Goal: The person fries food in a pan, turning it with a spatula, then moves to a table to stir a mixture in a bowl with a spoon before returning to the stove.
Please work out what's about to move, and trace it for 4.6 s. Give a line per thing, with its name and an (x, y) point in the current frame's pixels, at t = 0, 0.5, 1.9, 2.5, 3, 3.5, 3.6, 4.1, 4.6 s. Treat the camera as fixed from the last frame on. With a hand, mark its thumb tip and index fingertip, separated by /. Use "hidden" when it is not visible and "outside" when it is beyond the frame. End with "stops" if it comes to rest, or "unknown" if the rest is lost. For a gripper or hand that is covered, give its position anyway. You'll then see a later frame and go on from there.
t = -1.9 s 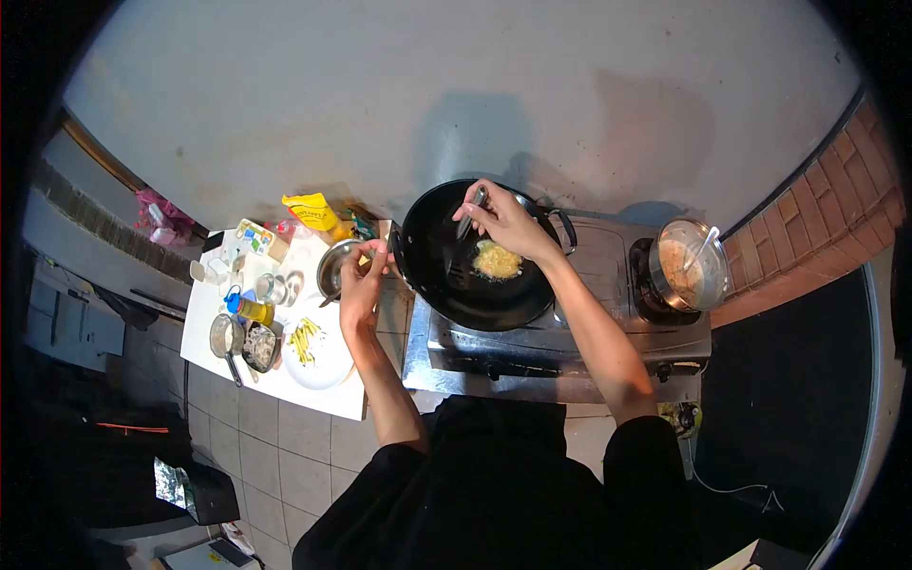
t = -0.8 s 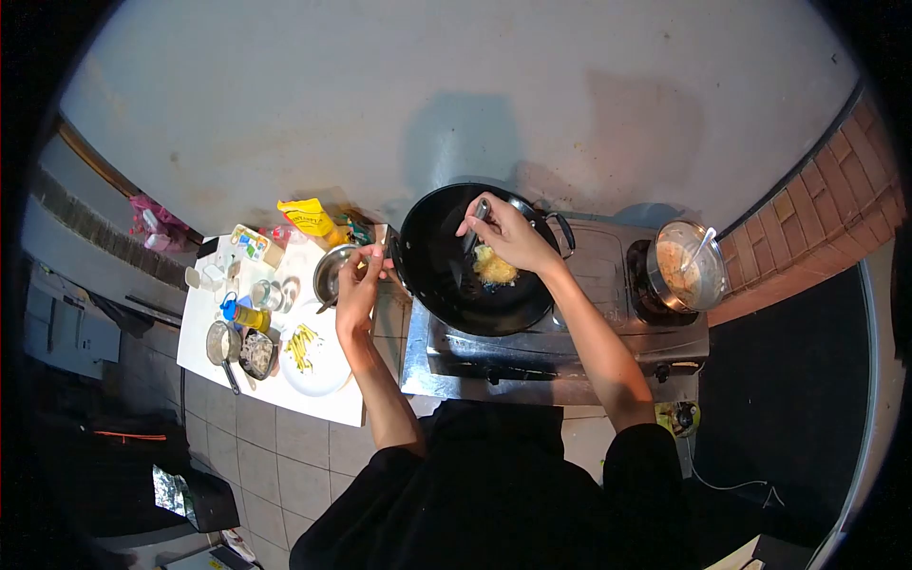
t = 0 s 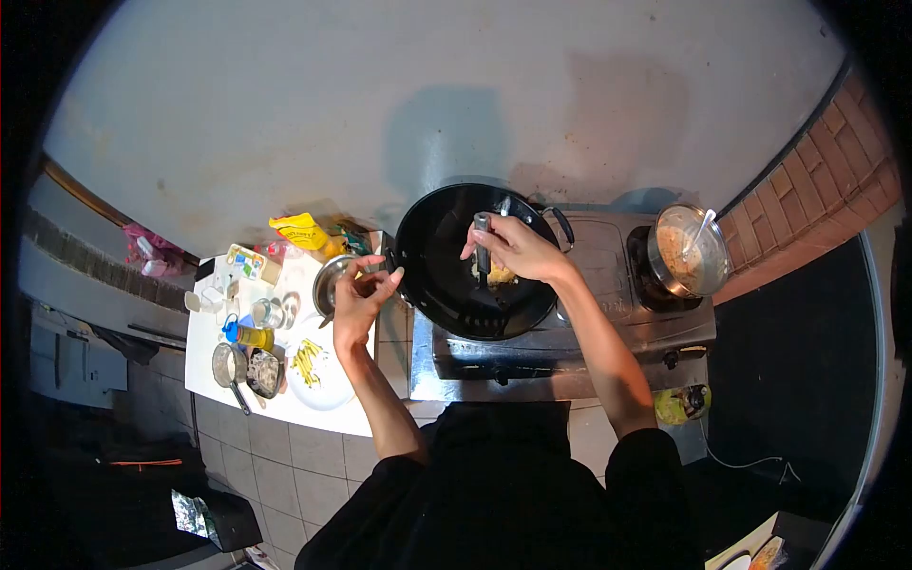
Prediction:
black slotted spatula: (483, 256) (496, 253) (539, 256) (543, 245) (548, 242) stops
right hand: (474, 229)/(472, 243) (490, 229)/(488, 241) (537, 231)/(540, 226) (543, 228)/(546, 225) (548, 225)/(552, 221) (548, 222)/(551, 217) (542, 220)/(544, 215) (547, 216)/(548, 213) (551, 217)/(552, 216)

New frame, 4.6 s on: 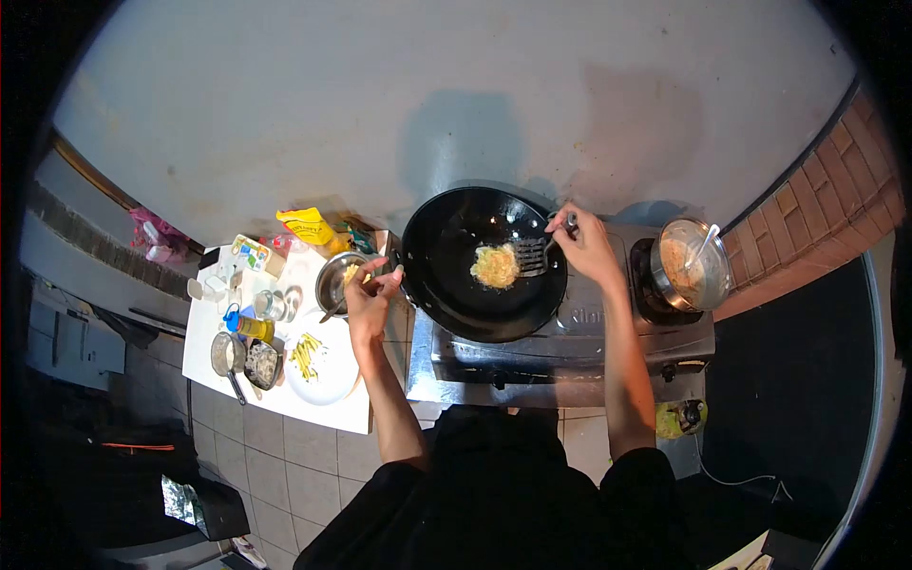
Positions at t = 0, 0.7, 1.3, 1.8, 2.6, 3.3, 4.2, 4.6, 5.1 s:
black slotted spatula: (551, 242) (555, 255) (563, 245) (562, 249) (565, 260) (586, 263) (568, 259) (567, 257) (565, 242)
black two-handled wok: (484, 264) (490, 262) (496, 258) stops
left hand: (401, 268)/(387, 257) (404, 278)/(386, 270) (427, 311)/(404, 299) (455, 326)/(437, 327) (459, 332)/(452, 322) (461, 334)/(450, 322) (457, 327)/(449, 321) stops
right hand: (556, 224)/(556, 223) (558, 237)/(561, 235) (566, 238)/(569, 235) (565, 242)/(570, 239) (580, 287)/(575, 273) (610, 289)/(607, 271) (578, 264)/(579, 252) (576, 253)/(578, 245) (562, 227)/(573, 224)

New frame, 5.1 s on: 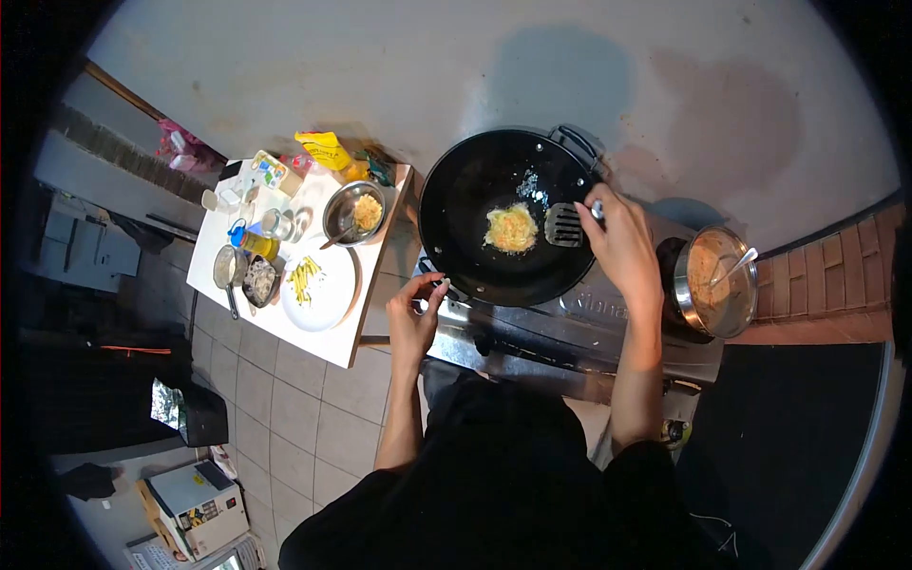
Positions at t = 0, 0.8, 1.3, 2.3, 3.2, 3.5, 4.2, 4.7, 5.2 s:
black slotted spatula: (581, 219) (577, 224) (555, 224) (565, 218) (588, 222) (601, 239) (590, 294) (587, 273) (596, 230)
left hand: (447, 282)/(440, 275) (443, 279)/(432, 289) stops
right hand: (583, 202)/(596, 201) (578, 178)/(594, 187) (567, 192)/(583, 200) (569, 185)/(579, 186) (592, 223)/(595, 209) (629, 278)/(629, 254) (632, 336)/(632, 321) (627, 306)/(632, 293) (633, 227)/(628, 222)

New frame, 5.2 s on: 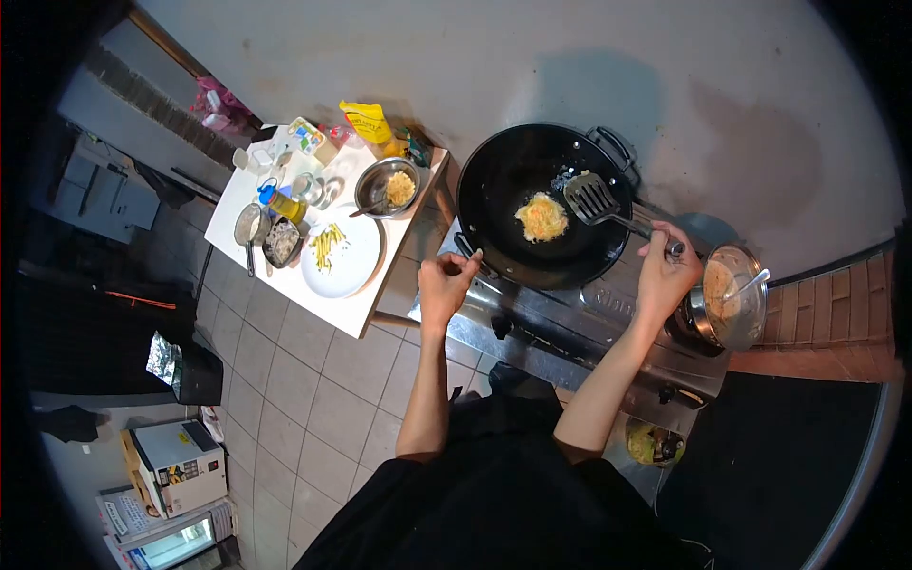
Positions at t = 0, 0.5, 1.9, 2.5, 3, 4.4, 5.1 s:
black slotted spatula: (626, 224) (614, 228) (580, 259) (602, 244) (608, 217) (612, 200) (599, 212)
left hand: (479, 248)/(465, 266) (482, 257)/(466, 268) (479, 260)/(482, 254) (477, 259)/(477, 255) (470, 251)/(450, 243) (476, 255)/(460, 263) (475, 257)/(458, 266)
right hand: (660, 225)/(656, 220) (644, 215)/(645, 222) (590, 277)/(604, 278) (608, 259)/(618, 256) (610, 219)/(618, 216) (617, 177)/(627, 180) (620, 193)/(620, 198)

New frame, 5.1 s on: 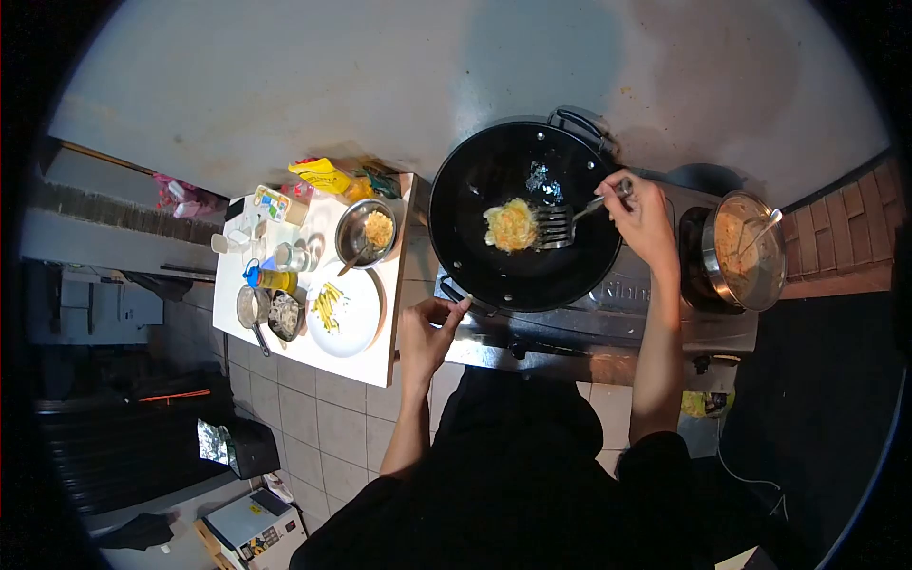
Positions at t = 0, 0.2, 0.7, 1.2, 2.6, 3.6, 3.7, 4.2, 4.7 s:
black slotted spatula: (584, 212) (581, 217) (578, 223) (601, 218) (436, 223) (568, 229) (575, 226) (574, 237) (573, 245)
golden fritter: (512, 225) (515, 225) (506, 226) (542, 223) (506, 223) (529, 225) stops
right hand: (601, 185)/(603, 190) (597, 198)/(599, 201) (592, 204)/(594, 207) (616, 199)/(619, 199) (406, 234)/(394, 214) (583, 198)/(586, 206) (596, 198)/(595, 204) (594, 212)/(596, 217) (593, 228)/(597, 233)

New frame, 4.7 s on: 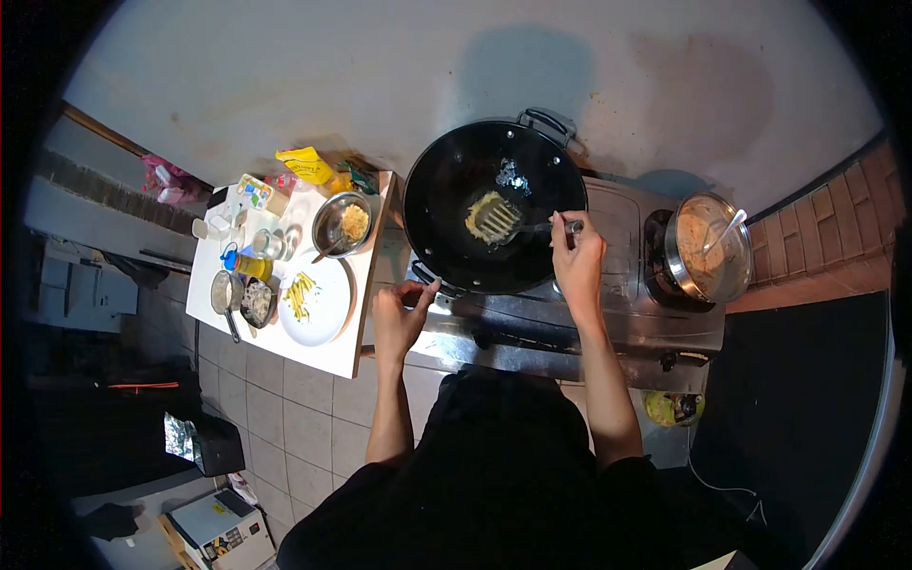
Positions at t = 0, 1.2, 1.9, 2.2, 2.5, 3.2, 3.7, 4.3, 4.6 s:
black slotted spatula: (536, 228) (542, 219) (574, 290) (589, 282) (584, 277) stops
left hand: (439, 280)/(425, 291) (439, 277)/(425, 290) (440, 269)/(425, 288) (442, 273)/(423, 292) (443, 278)/(432, 282) (383, 422)/(390, 398) (402, 479)/(398, 466) (339, 358)/(344, 349) (311, 347)/(317, 344)
right hand: (556, 215)/(559, 220) (559, 235)/(561, 221) (612, 323)/(605, 308) (639, 320)/(640, 299) (626, 309)/(631, 290) (571, 318)/(583, 289) (408, 439)/(396, 436) (348, 317)/(351, 321) (346, 291)/(348, 292)

